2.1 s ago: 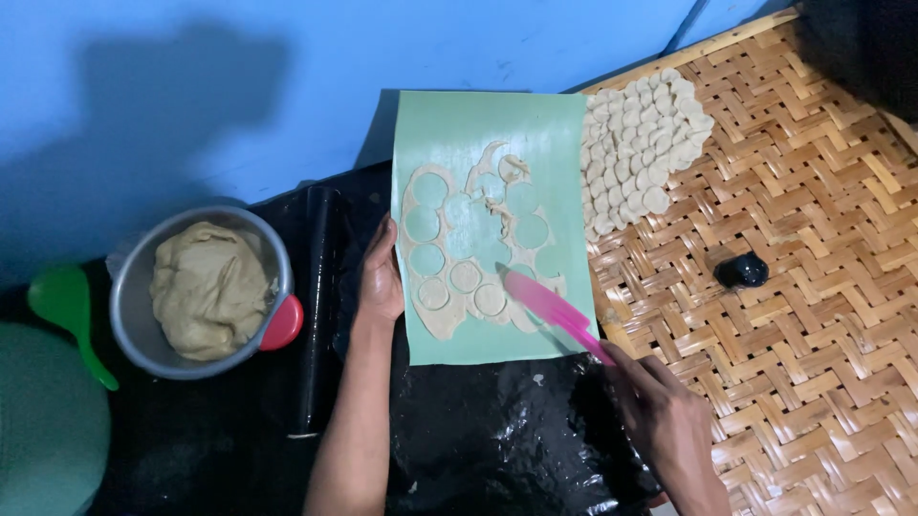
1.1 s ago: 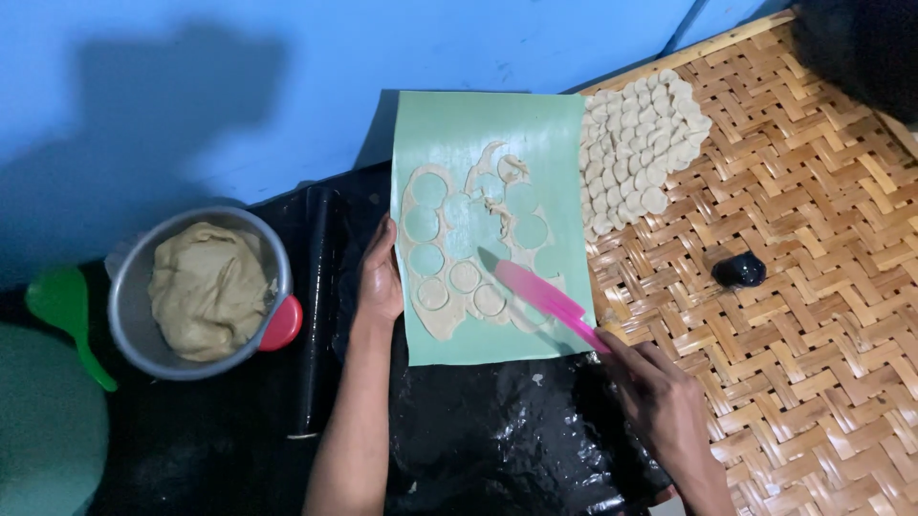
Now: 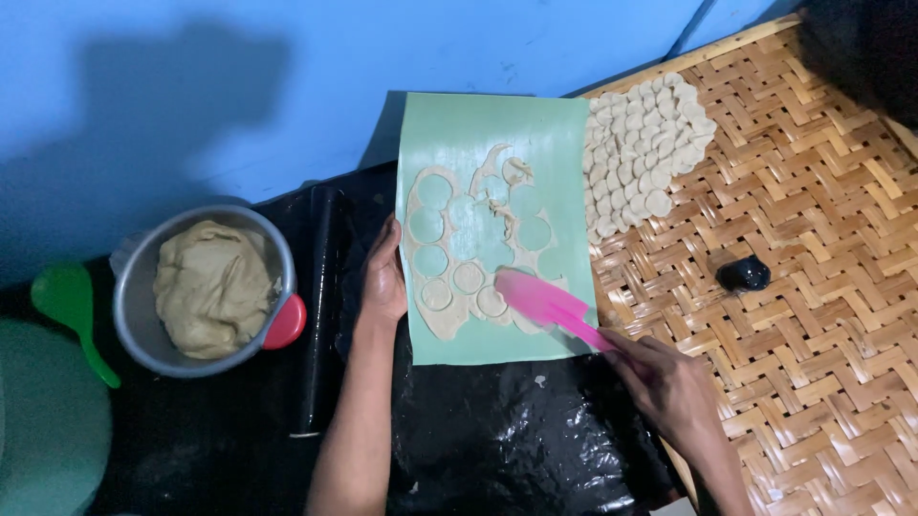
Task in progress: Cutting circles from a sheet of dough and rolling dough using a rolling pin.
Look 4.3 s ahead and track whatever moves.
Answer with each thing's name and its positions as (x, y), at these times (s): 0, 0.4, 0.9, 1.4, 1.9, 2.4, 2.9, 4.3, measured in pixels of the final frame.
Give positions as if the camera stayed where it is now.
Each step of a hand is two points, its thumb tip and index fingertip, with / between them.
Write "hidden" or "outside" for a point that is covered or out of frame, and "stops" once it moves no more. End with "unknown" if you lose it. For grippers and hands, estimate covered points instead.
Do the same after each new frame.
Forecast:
pink spatula: (554, 307) (546, 313) (673, 248) (704, 231) (709, 235) (540, 292) (545, 285) (588, 262)
small dough circle: (491, 301) (485, 299) (648, 199) (682, 182) hidden hidden hidden hidden
small dough circle: (469, 278) (469, 278) (469, 278) (469, 278) (469, 278) (469, 278) (469, 278) (534, 226)
right hand: (613, 357)/(610, 328) (609, 362)/(596, 340) (690, 319)/(690, 299) (713, 290)/(720, 273) (712, 304)/(730, 275) (587, 355)/(584, 323) (587, 350)/(585, 317) (627, 332)/(619, 311)

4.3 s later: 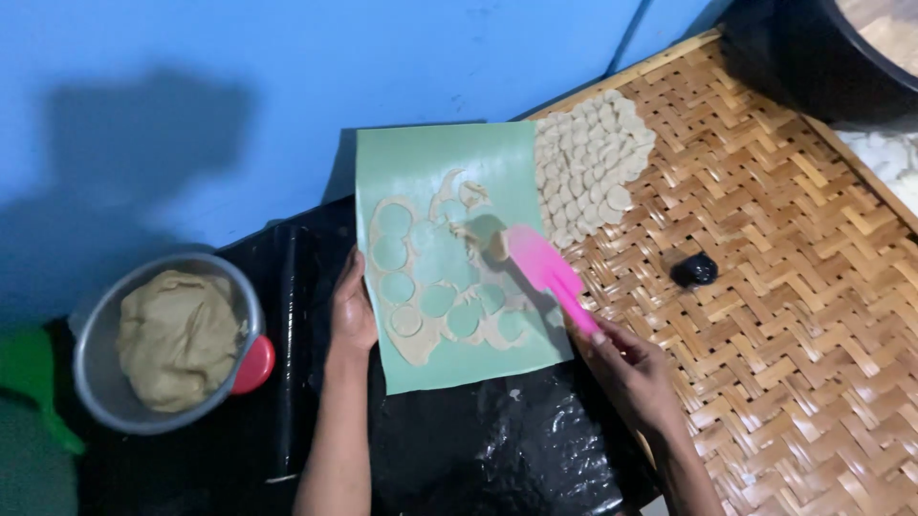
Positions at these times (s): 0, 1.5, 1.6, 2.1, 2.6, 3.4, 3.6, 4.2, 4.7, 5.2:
pink spatula: (552, 275) (492, 314) (477, 322) (472, 323) (474, 320) (481, 322) (539, 277) (668, 221) (672, 231) (584, 248)
small dough circle: (406, 320) (406, 320) (406, 320) (406, 320) (406, 320) (414, 311) (484, 245) (642, 174) (639, 183) hidden
right hand: (595, 340)/(587, 320) (551, 360)/(546, 331) (533, 373)/(525, 343) (526, 376)/(517, 341) (524, 369)/(515, 339) (540, 368)/(525, 349) (584, 339)/(575, 319) (677, 276)/(676, 259) (679, 280)/(688, 264) (619, 311)/(625, 283)

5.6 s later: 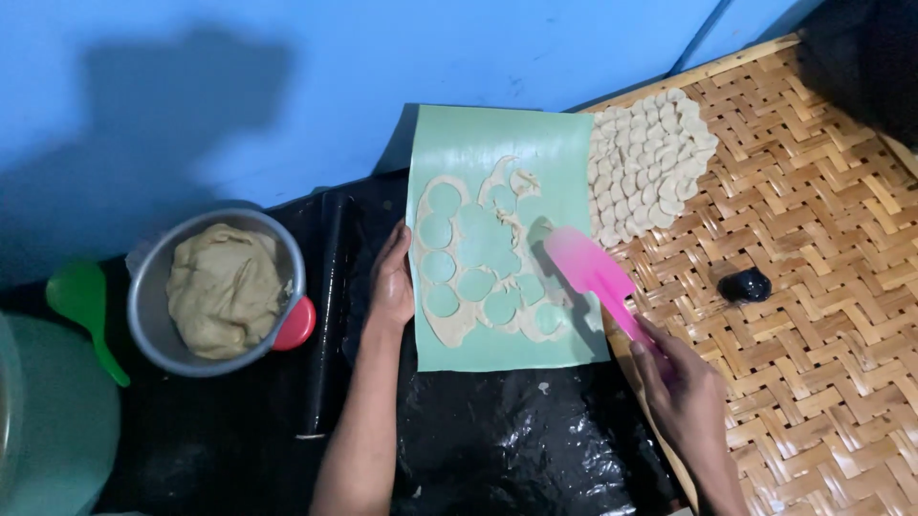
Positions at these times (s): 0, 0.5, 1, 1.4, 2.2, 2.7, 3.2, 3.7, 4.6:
pink spatula: (598, 278) (597, 319) (535, 324) (493, 373) (498, 384) (520, 311) (476, 293) (491, 335) (472, 258)
green plastic mat: (503, 238) (456, 291) (442, 324) (443, 321) (441, 318) (442, 317) (442, 325) (430, 324) (442, 328)
thin dough sheet: (482, 264) (442, 311) (433, 347) (425, 345) (416, 348) (415, 345) (410, 348) stops
left hand: (404, 229)/(420, 211) (356, 284)/(370, 263) (341, 323)/(351, 305) (340, 318)/(350, 301) (338, 319)/(348, 302) (341, 320)/(351, 303) (343, 321)/(352, 303) (342, 316)/(327, 292) (374, 464)/(356, 442)
right hand: (639, 346)/(647, 317) (649, 388)/(653, 358) (575, 386)/(571, 351) (581, 434)/(555, 386) (561, 450)/(547, 409) (575, 387)/(560, 345) (531, 336)/(518, 305) (563, 380)/(540, 351) (521, 302)/(514, 276)

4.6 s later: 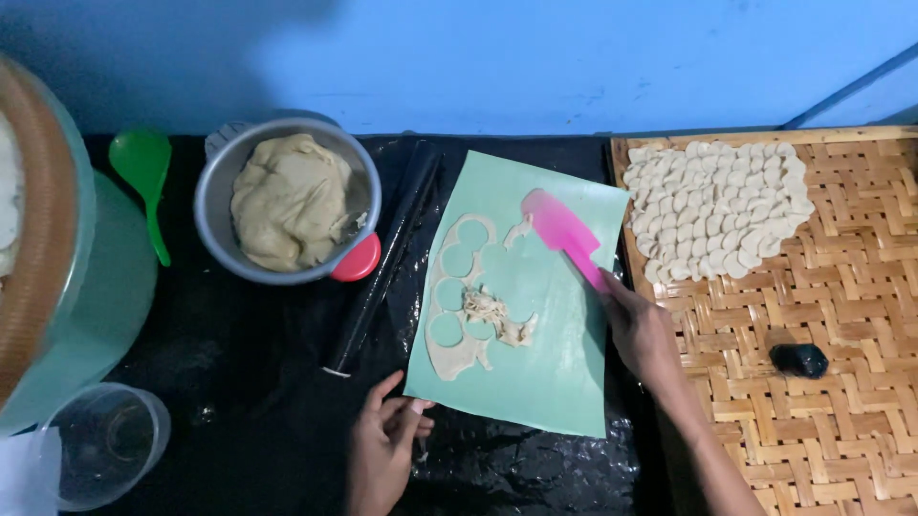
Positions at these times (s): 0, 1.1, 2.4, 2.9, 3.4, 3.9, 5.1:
pink spatula: (569, 238) (491, 250) (509, 297) (588, 282) (533, 349) (544, 353) (546, 334)
green plastic mat: (516, 295) (515, 298) (521, 286) (517, 283) (519, 277) stops
thin dough sheet: (473, 304) (469, 308) (475, 320) (476, 335) (468, 337) (477, 340) (495, 316)
left hand: (418, 399)/(401, 374) (413, 388)/(408, 372) (418, 380)/(414, 364) (417, 381)/(414, 365) (420, 379)/(417, 361) stops
right hand: (605, 297)/(606, 269) (548, 278)/(536, 258) (572, 337)/(561, 313) (634, 347)/(633, 320) (590, 409)/(585, 383) (605, 411)/(592, 392) (604, 393)/(592, 359)

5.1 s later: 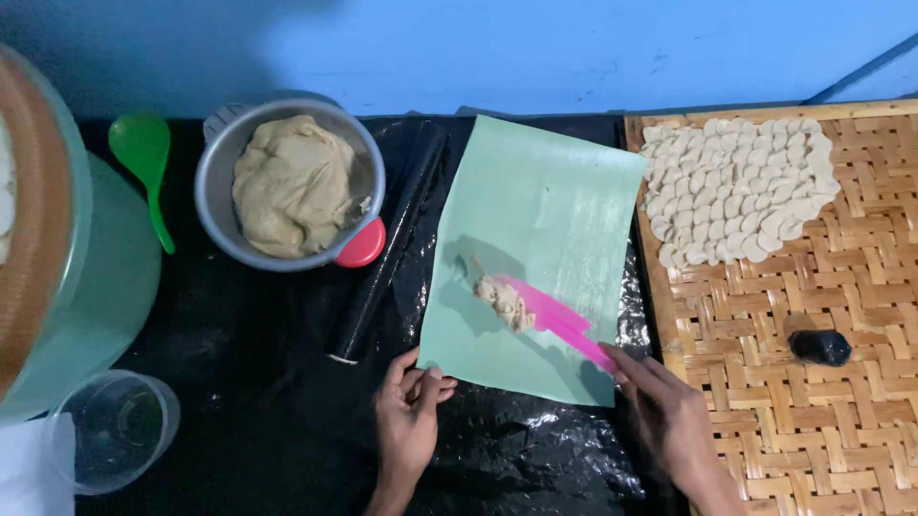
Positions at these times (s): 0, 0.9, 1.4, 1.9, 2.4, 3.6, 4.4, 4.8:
pink spatula: (556, 320) (526, 337) (560, 335) (526, 339) (684, 259) (680, 276) stops
black rolling pin: (389, 242) (389, 242) (389, 242) (389, 242) (389, 242) (495, 349) (506, 319) (505, 354)
thin dough sheet: (503, 301) (476, 321) (488, 336) (490, 339) (507, 336) stops
left hand: (435, 369)/(430, 351) (437, 368)/(431, 353) (460, 380)/(453, 371) (459, 382)/(453, 374) (386, 315)/(352, 281) (426, 368)/(448, 326) (469, 300)/(444, 250) (463, 375)/(450, 319)
right hand: (616, 379)/(604, 345) (596, 378)/(594, 364) (634, 382)/(631, 366) (600, 375)/(597, 361) (717, 333)/(717, 332) (563, 365)/(564, 327) (558, 290)/(571, 242) (553, 371)/(576, 319)

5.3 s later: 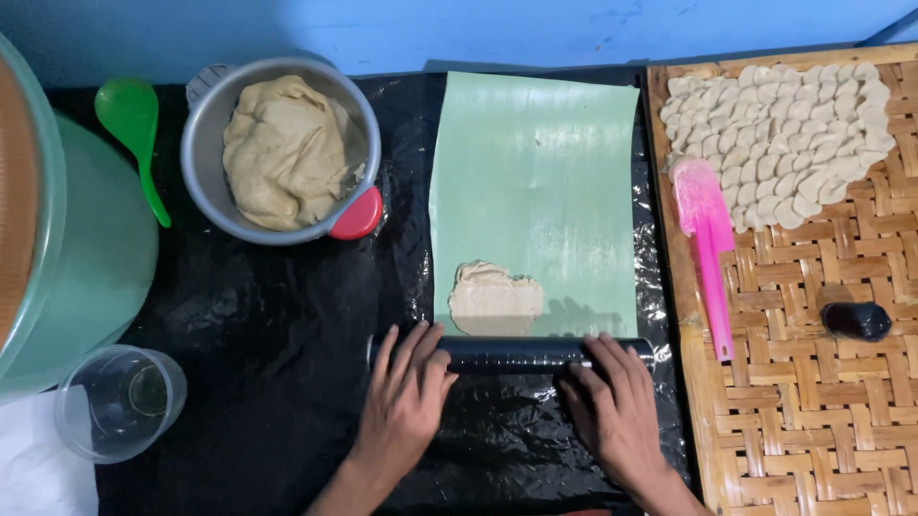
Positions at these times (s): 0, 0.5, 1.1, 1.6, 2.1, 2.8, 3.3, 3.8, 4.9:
green plastic mat: (534, 218) (534, 218) (534, 218) (534, 218) (531, 233) (532, 244) stops
black rolling pin: (509, 354) (512, 336) (515, 279) (514, 273) (517, 241) (520, 308) (521, 255) (526, 227) (513, 248)
left hand: (448, 377)/(445, 350) (460, 363)/(454, 319) (484, 244)/(457, 184) (471, 296)/(461, 250) (453, 289)/(440, 233) (472, 333)/(465, 279) (489, 214)/(462, 155) (480, 247)/(476, 202) (475, 222)/(448, 170)
right hand: (567, 387)/(581, 358) (561, 355)/(561, 315) (558, 244)/(568, 195) (560, 231)/(578, 190) (573, 379)/(557, 352) (545, 324)/(550, 281) (541, 213)/(555, 161) (590, 130)/(607, 103) (538, 216)/(557, 167)

